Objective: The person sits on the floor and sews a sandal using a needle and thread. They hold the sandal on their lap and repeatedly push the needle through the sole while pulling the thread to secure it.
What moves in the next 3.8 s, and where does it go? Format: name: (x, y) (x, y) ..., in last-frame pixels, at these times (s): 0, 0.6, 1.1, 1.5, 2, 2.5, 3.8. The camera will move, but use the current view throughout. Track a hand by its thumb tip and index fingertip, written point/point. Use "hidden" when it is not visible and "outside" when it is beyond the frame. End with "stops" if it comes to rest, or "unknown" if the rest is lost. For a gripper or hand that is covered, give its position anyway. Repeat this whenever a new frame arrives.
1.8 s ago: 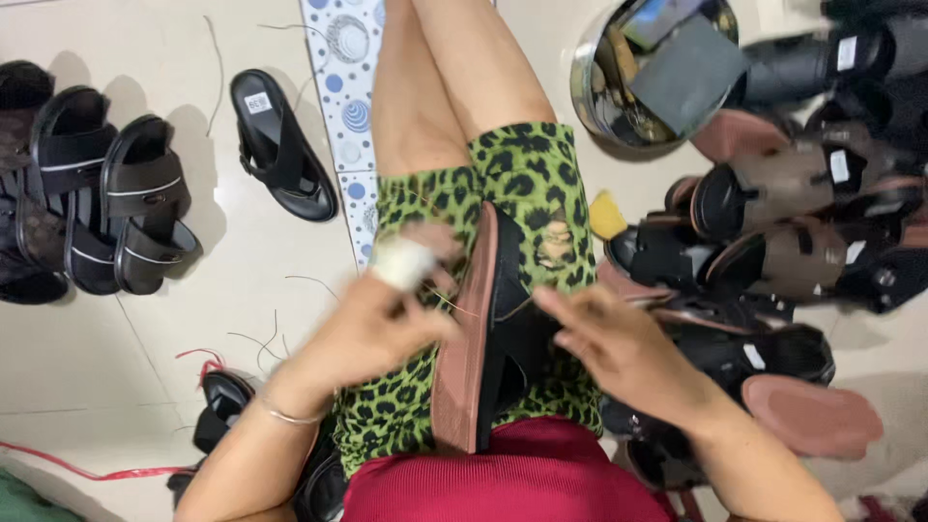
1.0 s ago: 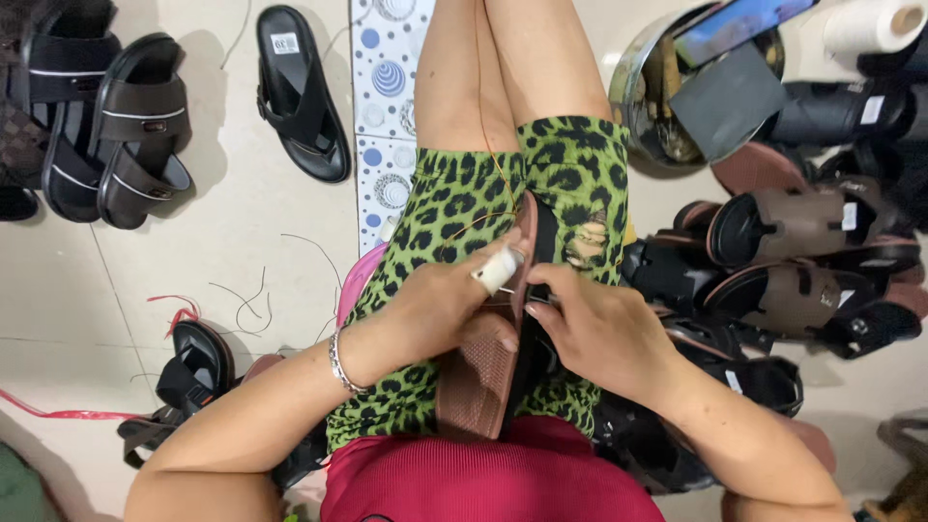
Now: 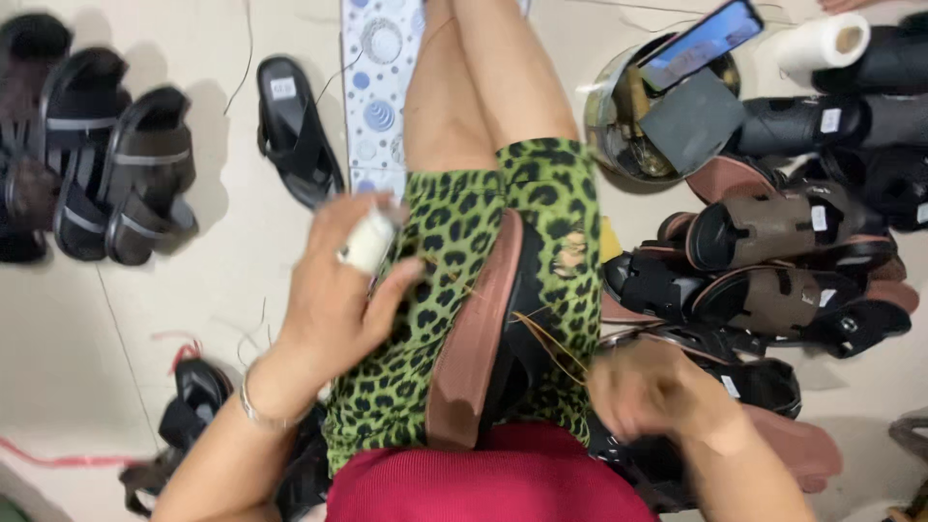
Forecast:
black cross-strap sandal with reddish-brown sole: (486, 334) (509, 344) (512, 347) (510, 343) (531, 343) (527, 334) (496, 335)
sewing awl needle: (660, 389) (642, 357) (550, 345) (520, 322) hidden hidden (531, 304)
orange thread: (539, 336) (547, 339) (523, 340) (504, 307) (541, 318) hidden hidden
left hand: (413, 264)/(394, 213) (478, 328)/(480, 294) (472, 328)/(475, 296) (461, 328)/(464, 298) (468, 319)/(482, 337) (332, 44)/(362, 60) (477, 336)/(481, 269)
right hand: (618, 404)/(625, 433) (612, 390)/(605, 371) (564, 383)/(567, 389) (562, 293)/(556, 300) (655, 296)/(655, 274) (605, 327)/(568, 368) (528, 313)/(521, 290)

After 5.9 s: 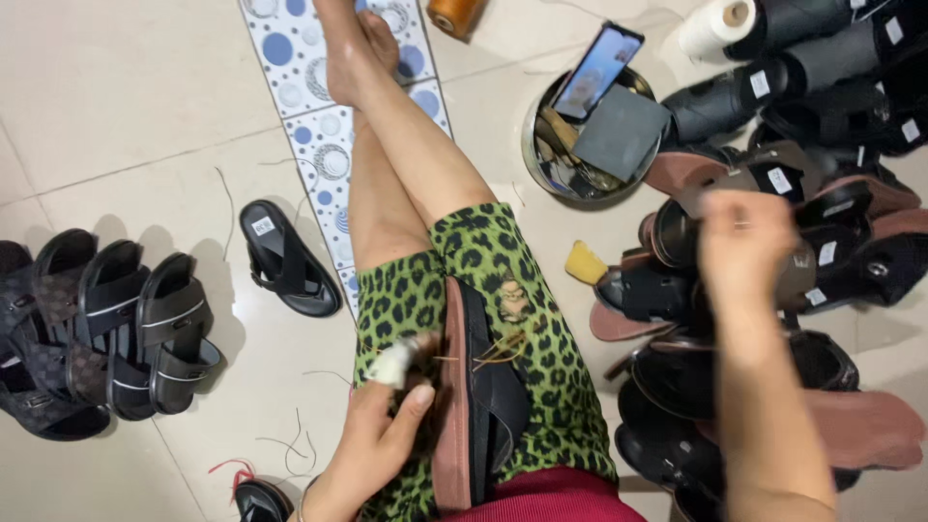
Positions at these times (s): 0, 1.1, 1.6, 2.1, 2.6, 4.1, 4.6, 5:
sewing awl needle: hidden (626, 264) (481, 345) (460, 335) (488, 347) (530, 332) (503, 356) (663, 244)
orange thread: (493, 352) (434, 347) (437, 352) (437, 352) (450, 345) (471, 345) (475, 338) (490, 330)
left hand: (426, 389)/(431, 350) (260, 276)/(240, 266) (464, 397)/(444, 297) (470, 389)/(436, 288) (444, 360)/(440, 335) (437, 365)/(433, 338) (435, 364)/(433, 339) (429, 374)/(426, 364)
right hand: (713, 204)/(710, 202) (601, 272)/(607, 234) (509, 345)/(473, 330) (465, 342)/(470, 330) (488, 354)/(480, 326) (506, 345)/(501, 353) (534, 331)/(507, 328) (619, 280)/(619, 281)

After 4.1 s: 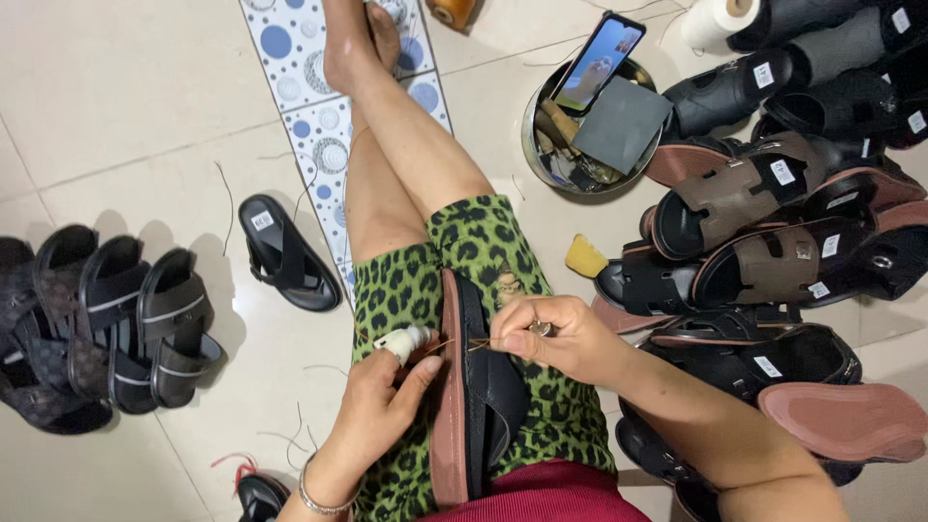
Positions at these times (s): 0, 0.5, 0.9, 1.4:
sewing awl needle: (531, 332) (502, 356) (665, 246) hidden
orange thread: (471, 344) (475, 337) (491, 330) (476, 340)
left hand: (436, 363)/(433, 336) (434, 362)/(432, 337) (428, 372)/(425, 363) (419, 315)/(443, 330)
right hand: (506, 345)/(501, 352) (534, 331)/(507, 328) (621, 281)/(621, 282) (525, 334)/(508, 317)

